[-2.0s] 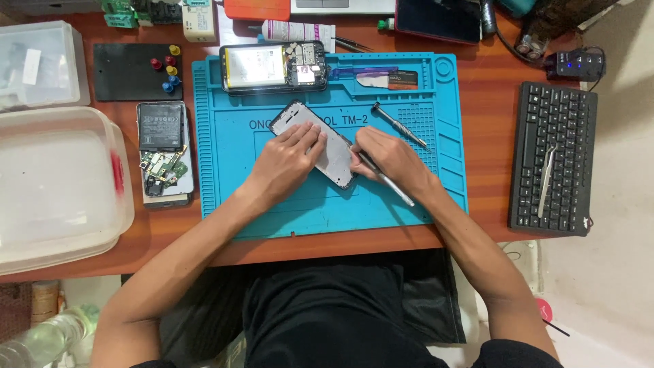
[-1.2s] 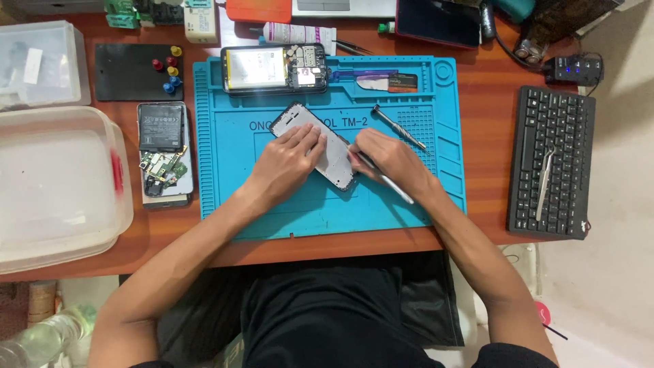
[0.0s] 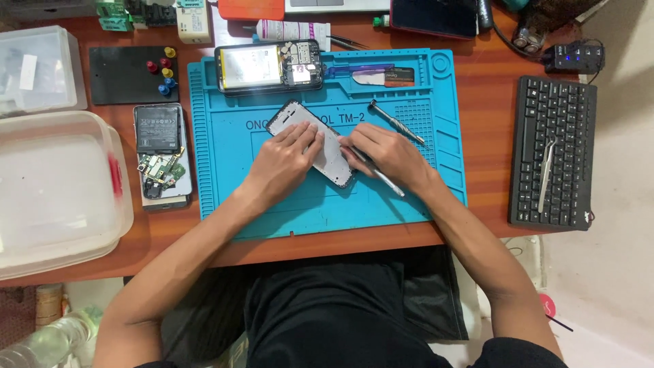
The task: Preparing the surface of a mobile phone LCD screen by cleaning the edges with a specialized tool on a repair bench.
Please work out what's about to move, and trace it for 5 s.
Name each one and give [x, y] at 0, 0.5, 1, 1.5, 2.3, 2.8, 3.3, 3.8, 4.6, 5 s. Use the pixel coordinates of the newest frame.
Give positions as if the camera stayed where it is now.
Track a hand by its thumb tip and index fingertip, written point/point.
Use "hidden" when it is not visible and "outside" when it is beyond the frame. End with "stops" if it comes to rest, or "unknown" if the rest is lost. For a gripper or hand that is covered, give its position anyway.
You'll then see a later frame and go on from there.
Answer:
silver precision knife: [370, 167] [377, 170] [379, 169] [385, 174] [376, 175] [377, 176] [376, 172] [375, 171] [369, 165] [363, 163]
right hand: [344, 148]/[346, 150] [348, 157]/[356, 157] [347, 154]/[358, 157] [353, 156]/[361, 159] [350, 158]/[357, 161] [352, 159]/[357, 161] [348, 156]/[355, 158] [345, 157]/[355, 156] [342, 150]/[348, 152] [341, 150]/[344, 151]

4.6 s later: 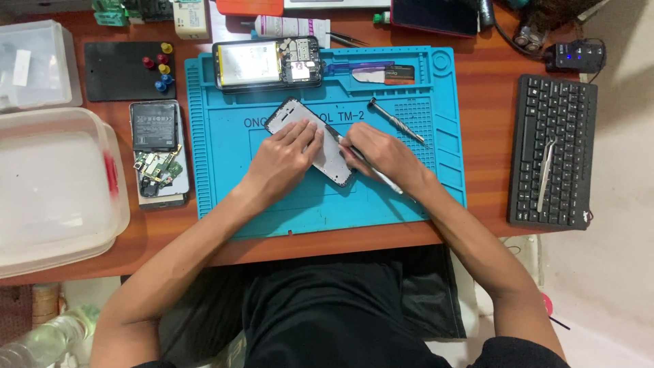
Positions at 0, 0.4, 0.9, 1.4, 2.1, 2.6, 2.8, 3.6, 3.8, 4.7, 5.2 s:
silver precision knife: [368, 165] [362, 162] [380, 172] [367, 166] [358, 159] [365, 161] [365, 161] [363, 160] [366, 162] [373, 164] [365, 161]
right hand: [341, 148]/[348, 151] [340, 148]/[343, 150] [349, 154]/[356, 155] [338, 145]/[344, 147] [332, 139]/[338, 142] [337, 144]/[343, 147] [338, 146]/[343, 149] [332, 141]/[340, 142] [336, 145]/[343, 146] [339, 147]/[349, 148] [334, 144]/[343, 144]

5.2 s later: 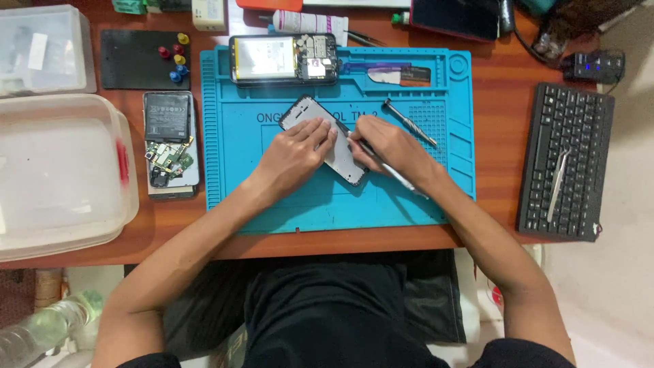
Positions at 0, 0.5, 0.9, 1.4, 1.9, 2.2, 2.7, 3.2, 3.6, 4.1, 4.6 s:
silver precision knife: [379, 162] [388, 164] [373, 153] [365, 148] [384, 161] [368, 146] [382, 157] [393, 164] [393, 157] [391, 162] [375, 157]
right hand: [348, 143]/[358, 143] [356, 145]/[364, 145] [346, 135]/[351, 137] [339, 130]/[345, 132] [355, 143]/[363, 145] [339, 128]/[346, 131] [350, 140]/[360, 141] [358, 147]/[366, 147] [360, 140]/[358, 134] [357, 144]/[360, 141] [344, 136]/[347, 137]

